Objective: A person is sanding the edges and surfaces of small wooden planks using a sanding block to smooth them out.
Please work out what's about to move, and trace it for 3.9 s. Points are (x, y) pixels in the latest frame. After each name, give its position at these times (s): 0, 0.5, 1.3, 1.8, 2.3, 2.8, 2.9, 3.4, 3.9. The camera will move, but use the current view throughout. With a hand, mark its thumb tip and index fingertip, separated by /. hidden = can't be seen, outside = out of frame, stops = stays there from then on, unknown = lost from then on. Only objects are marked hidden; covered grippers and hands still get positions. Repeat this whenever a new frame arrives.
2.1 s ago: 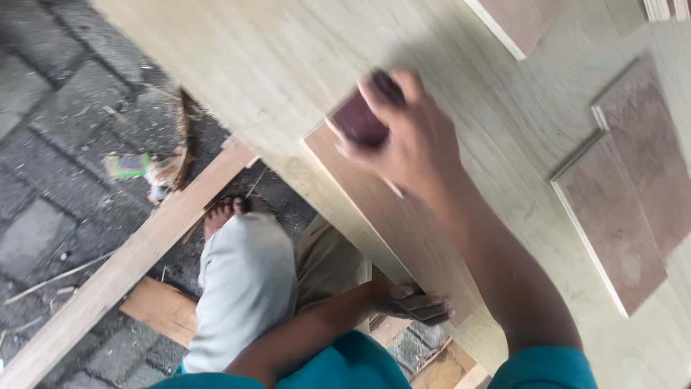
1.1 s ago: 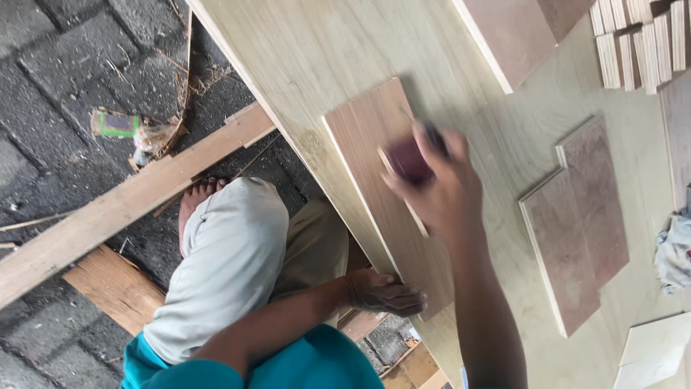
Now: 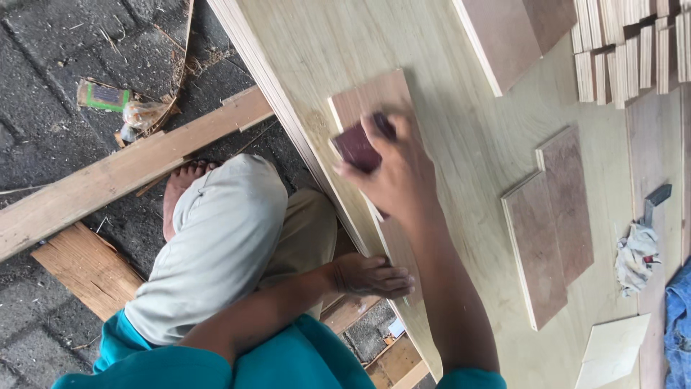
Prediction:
maroon sanding block: (364, 151) (383, 218) (385, 168) (465, 296) (475, 312) (484, 311) stops
light veneered wooden plank: (387, 184) (404, 196) (409, 180) (393, 176) (397, 185) (399, 194) (395, 198) (383, 231) (407, 257)
left hand: (395, 293)/(412, 296) (354, 205)/(372, 176) (375, 143)/(375, 90) (372, 134)/(363, 84) (373, 199)/(401, 137) (378, 268)/(440, 242) (379, 274)/(444, 244) (383, 323)/(441, 282) (335, 181)/(347, 150)
right hand: (340, 174)/(364, 124) (371, 241)/(389, 197) (372, 200)/(396, 162) (439, 319)/(471, 278) (453, 326)/(487, 305) (410, 297)/(443, 289) (412, 304)/(446, 300) (423, 328)/(427, 312) (434, 365)/(446, 337)

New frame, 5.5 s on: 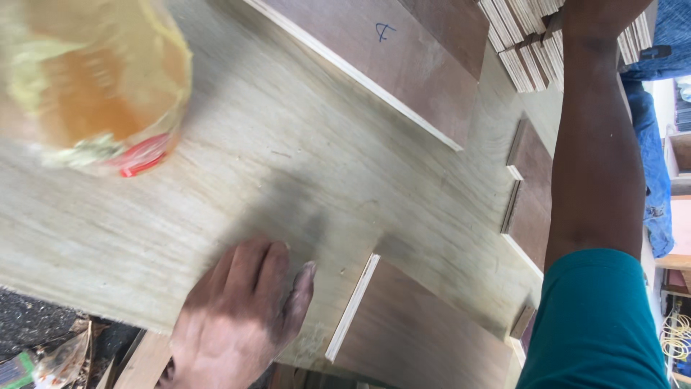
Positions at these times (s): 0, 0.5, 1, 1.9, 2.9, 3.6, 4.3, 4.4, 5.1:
light veneered wooden plank: (421, 335) (421, 335) (421, 335) (423, 375) outside outside outside outside outside
left hand: (309, 267)/(282, 257) (310, 276)/(275, 257) (313, 279)/(269, 265) (341, 368)/(271, 318) (358, 379)/(314, 333) outside outside unknown

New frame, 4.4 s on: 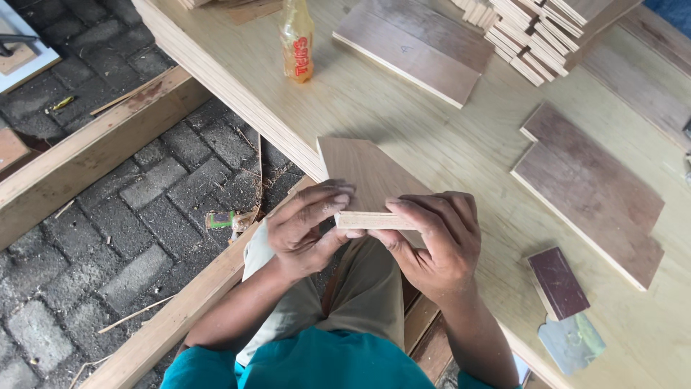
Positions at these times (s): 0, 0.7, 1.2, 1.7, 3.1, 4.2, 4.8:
light veneered wooden plank: (367, 182) (394, 185) (410, 202) (422, 199) hidden hidden hidden
left hand: (356, 236)/(346, 208) (382, 207)/(382, 183) (390, 194)/(387, 170) (394, 182)/(392, 139) (367, 150)/(356, 128) (400, 193)/(399, 164) (469, 220)/(471, 190)
right hand: (376, 231)/(387, 207) (447, 243)/(465, 233) (484, 286)/(504, 270) (467, 272)/(481, 251) unknown

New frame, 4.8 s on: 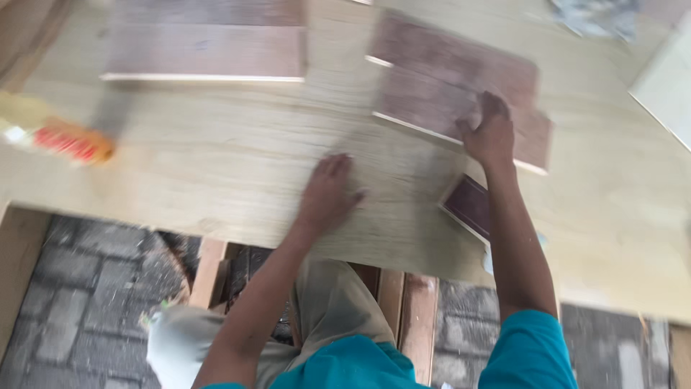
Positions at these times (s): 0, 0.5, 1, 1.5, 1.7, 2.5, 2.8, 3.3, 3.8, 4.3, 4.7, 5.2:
dark plywood plank marked D: (461, 119) (461, 119) (461, 119) (446, 116) (449, 109) (368, 239) (323, 217) stops
left hand: (364, 197)/(351, 163) (361, 186)/(352, 169) (362, 192)/(357, 162) (430, 104)/(429, 69) (434, 88)/(422, 59) (393, 82)/(390, 67) (293, 243)/(289, 197) (195, 301)/(187, 285) (194, 300)/(178, 279) (285, 273)/(298, 193) (284, 271)/(299, 186) (233, 263)/(231, 222)
right hand: (462, 122)/(479, 101) (281, 97)/(284, 53) (480, 121)/(505, 118) (520, 163)/(525, 170) (532, 154)/(540, 167) (442, 288)/(461, 268) (410, 251)/(426, 236) (372, 222)/(374, 221) (391, 252)/(400, 249) (450, 379)/(453, 379) (679, 350)/(659, 351) outside

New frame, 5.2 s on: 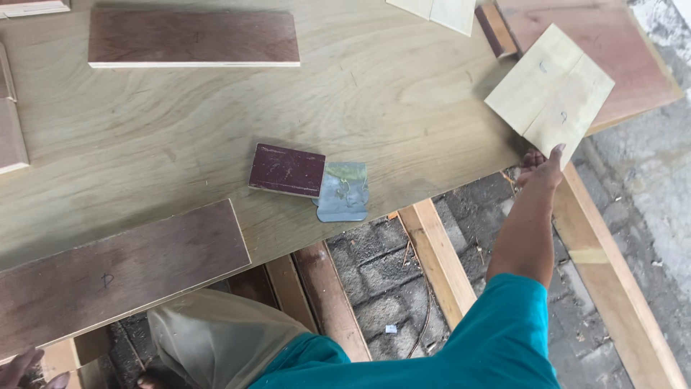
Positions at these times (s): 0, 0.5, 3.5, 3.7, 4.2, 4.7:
maroon sanding block: (287, 171) (287, 171) (287, 171) (287, 171) (284, 164) (307, 151)
thin veneer sheet with pale back: (569, 111) (515, 142) hidden hidden hidden hidden
left hand: (74, 370)/(39, 331) (330, 275)/(345, 261) unknown
right hand: (563, 148)/(549, 156) (484, 227)/(486, 213) unknown

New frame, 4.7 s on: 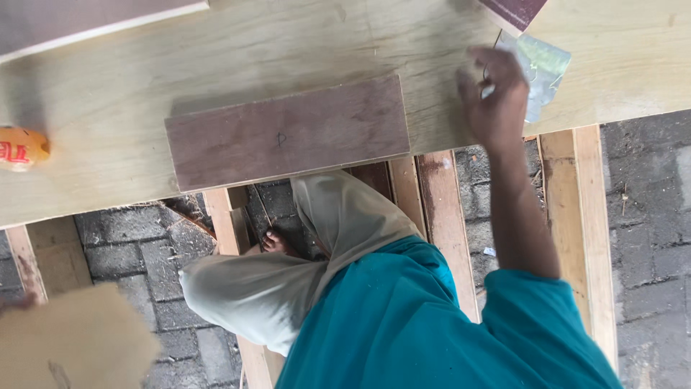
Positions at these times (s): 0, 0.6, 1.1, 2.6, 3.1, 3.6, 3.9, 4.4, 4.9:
right hand: (465, 73)/(470, 55) (420, 159)/(421, 151) (420, 158)/(428, 151) stops

